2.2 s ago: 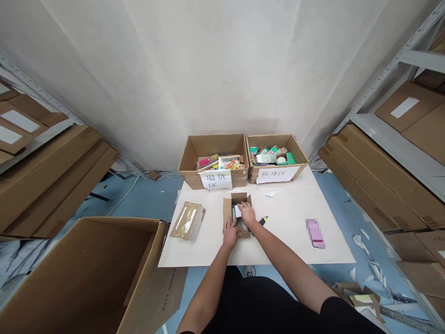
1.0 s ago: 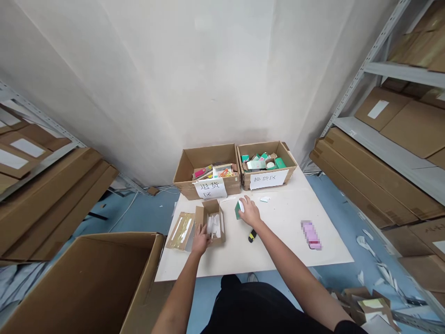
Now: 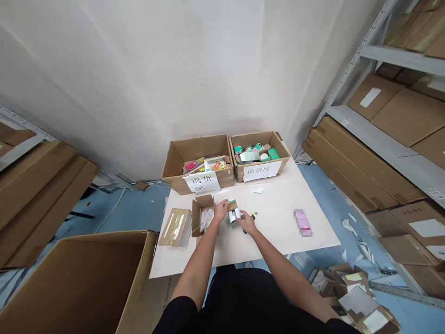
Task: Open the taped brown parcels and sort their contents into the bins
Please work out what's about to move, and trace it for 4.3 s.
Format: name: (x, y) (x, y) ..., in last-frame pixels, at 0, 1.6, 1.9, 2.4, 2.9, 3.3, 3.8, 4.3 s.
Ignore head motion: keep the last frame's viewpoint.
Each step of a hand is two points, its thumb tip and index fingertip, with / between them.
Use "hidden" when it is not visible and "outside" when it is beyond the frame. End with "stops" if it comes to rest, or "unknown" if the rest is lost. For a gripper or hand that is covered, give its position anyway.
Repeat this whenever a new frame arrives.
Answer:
green and white product box: (234, 212) (235, 220) (234, 215) (236, 223) stops
white pump bottle: hidden (234, 209) (239, 189) (232, 191) (238, 184) (238, 184) (238, 188) (240, 189)
left hand: (230, 205)/(229, 202) (233, 225)/(231, 209) (235, 228)/(228, 205) (242, 187)/(222, 164) (244, 177)/(220, 153) (245, 176)/(219, 151) (243, 176)/(219, 154) (246, 182)/(220, 160)
right hand: (238, 221)/(239, 212) (234, 205)/(236, 199) (237, 184)/(240, 169) (232, 181)/(241, 158) (234, 204)/(251, 170) (236, 205)/(252, 173) (235, 208)/(250, 174) (235, 208)/(251, 177)

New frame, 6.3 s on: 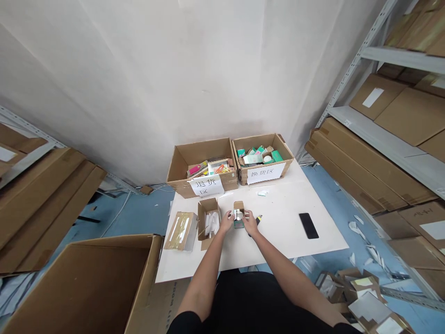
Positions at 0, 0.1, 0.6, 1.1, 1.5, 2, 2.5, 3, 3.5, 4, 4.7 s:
green and white product box: (238, 218) (238, 218) (237, 218) (238, 218) (239, 218) (241, 217) (246, 183) (275, 140) (278, 151) stops
left hand: (235, 213)/(233, 211) (237, 214)/(235, 210) (235, 220)/(235, 212) (236, 221)/(236, 215) (238, 222)/(238, 216) (236, 223)/(237, 214) (240, 188)/(238, 178) (275, 143)/(273, 133) (269, 148)/(266, 139) (238, 177)/(236, 165) (207, 222)/(208, 213)
right hand: (243, 217)/(243, 212) (241, 221)/(241, 213) (242, 225)/(242, 216) (243, 225)/(240, 215) (244, 226)/(241, 218) (241, 221)/(243, 215) (247, 186)/(249, 180) (283, 142)/(283, 133) (282, 157)/(284, 147) (246, 177)/(248, 166) (216, 211)/(213, 199)

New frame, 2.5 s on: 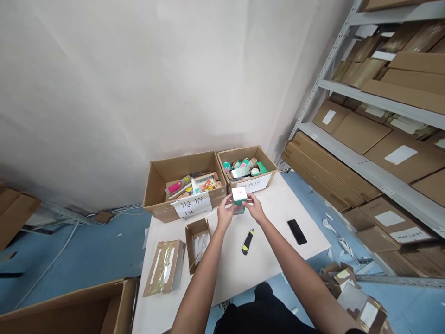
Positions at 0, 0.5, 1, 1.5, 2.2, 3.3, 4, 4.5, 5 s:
small brown carton with plastic padding: (198, 244) (198, 244) (198, 244) (198, 244) (204, 250) (207, 246) (218, 236) (259, 200) (417, 263)
green and white product box: (239, 199) (262, 154) (265, 163) stops
left hand: (235, 205)/(232, 195) (266, 158)/(262, 148) (261, 162)/(256, 154) (234, 194)/(231, 182) (201, 250)/(201, 238) (199, 267)/(201, 257) (216, 263)/(220, 262) (257, 227)/(262, 226) (404, 284)/(410, 288)
right hand: (243, 202)/(244, 195) (273, 156)/(272, 148) (272, 170)/(272, 160) (243, 193)/(242, 181) (212, 235)/(207, 222) (222, 270)/(218, 260) (234, 254)/(231, 255) (278, 227)/(271, 224) (436, 311)/(427, 299)

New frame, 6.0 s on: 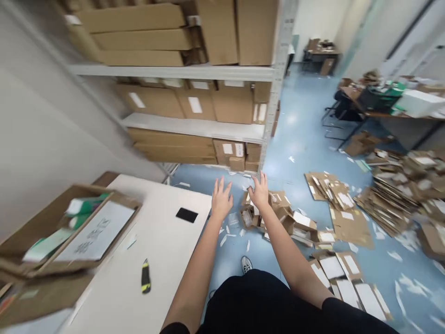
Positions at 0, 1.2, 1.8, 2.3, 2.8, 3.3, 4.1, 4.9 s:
flat taped brown parcel: outside outside outside outside outside outside outside (131, 301)
smartphone: (186, 215) (186, 215) (189, 216) (193, 207) (199, 204) stops
left hand: (230, 195)/(232, 183) (149, 242)/(143, 233) (153, 251)/(147, 244) (153, 246)/(148, 239) (123, 267)/(115, 259) outside outside (122, 329)/(108, 310)
right hand: (252, 187)/(251, 176) (186, 210)/(184, 202) (191, 215)/(190, 207) (198, 213)/(196, 202) (147, 227)/(141, 214) outside unknown

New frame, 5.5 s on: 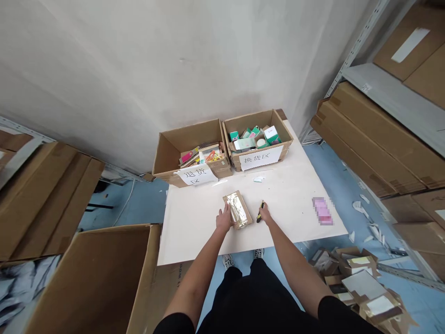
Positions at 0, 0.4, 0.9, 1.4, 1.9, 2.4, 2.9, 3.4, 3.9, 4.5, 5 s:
black and yellow utility knife: (261, 212) (240, 202) (237, 207) (249, 227) (254, 202) (262, 216) (262, 218) (255, 213) (257, 204) (254, 199) (261, 213)
left hand: (235, 224)/(231, 204) (239, 222)/(233, 204) (238, 224)/(233, 204) (239, 224)/(235, 204) (239, 227)/(231, 214) (238, 220)/(237, 209) (238, 220)/(237, 209) (232, 214)/(230, 205) (230, 227)/(232, 211) (233, 226)/(232, 210) (239, 220)/(237, 210)
right hand: (259, 209)/(264, 202) (239, 205)/(238, 195) (235, 216)/(235, 201) (251, 233)/(247, 221) (244, 206)/(256, 196) (256, 209)/(258, 214) (254, 211)/(258, 219) (249, 215)/(254, 216) (247, 206)/(255, 206) (248, 200)/(254, 200) (254, 206)/(258, 215)

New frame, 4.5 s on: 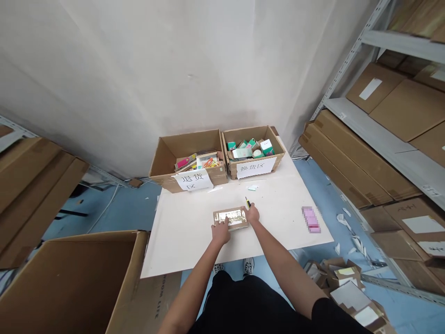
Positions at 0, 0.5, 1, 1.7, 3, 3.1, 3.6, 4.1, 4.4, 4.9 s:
flat taped brown parcel: (231, 219) (232, 218) (232, 218) (232, 216) (216, 223) (212, 220) (198, 222) (200, 224) (201, 222) (202, 220)
black and yellow utility knife: (249, 205) (255, 219) (254, 215) (263, 225) (230, 228) (225, 227) (211, 228) (196, 211) (200, 216) (214, 239)
left hand: (228, 232)/(227, 216) (234, 226)/(232, 216) (234, 226)/(232, 216) (234, 225)/(232, 216) (214, 235)/(207, 222) (208, 234)/(204, 220) (196, 228)/(190, 211) (199, 233)/(195, 213) stops
right hand: (243, 206)/(249, 206) (249, 212)/(252, 221) (250, 210)/(252, 219) (256, 216)/(257, 225) (225, 216)/(227, 222) (221, 215)/(223, 220) (204, 220)/(208, 222) (196, 214)/(196, 208) (200, 222)/(199, 215) (214, 246)/(211, 239)

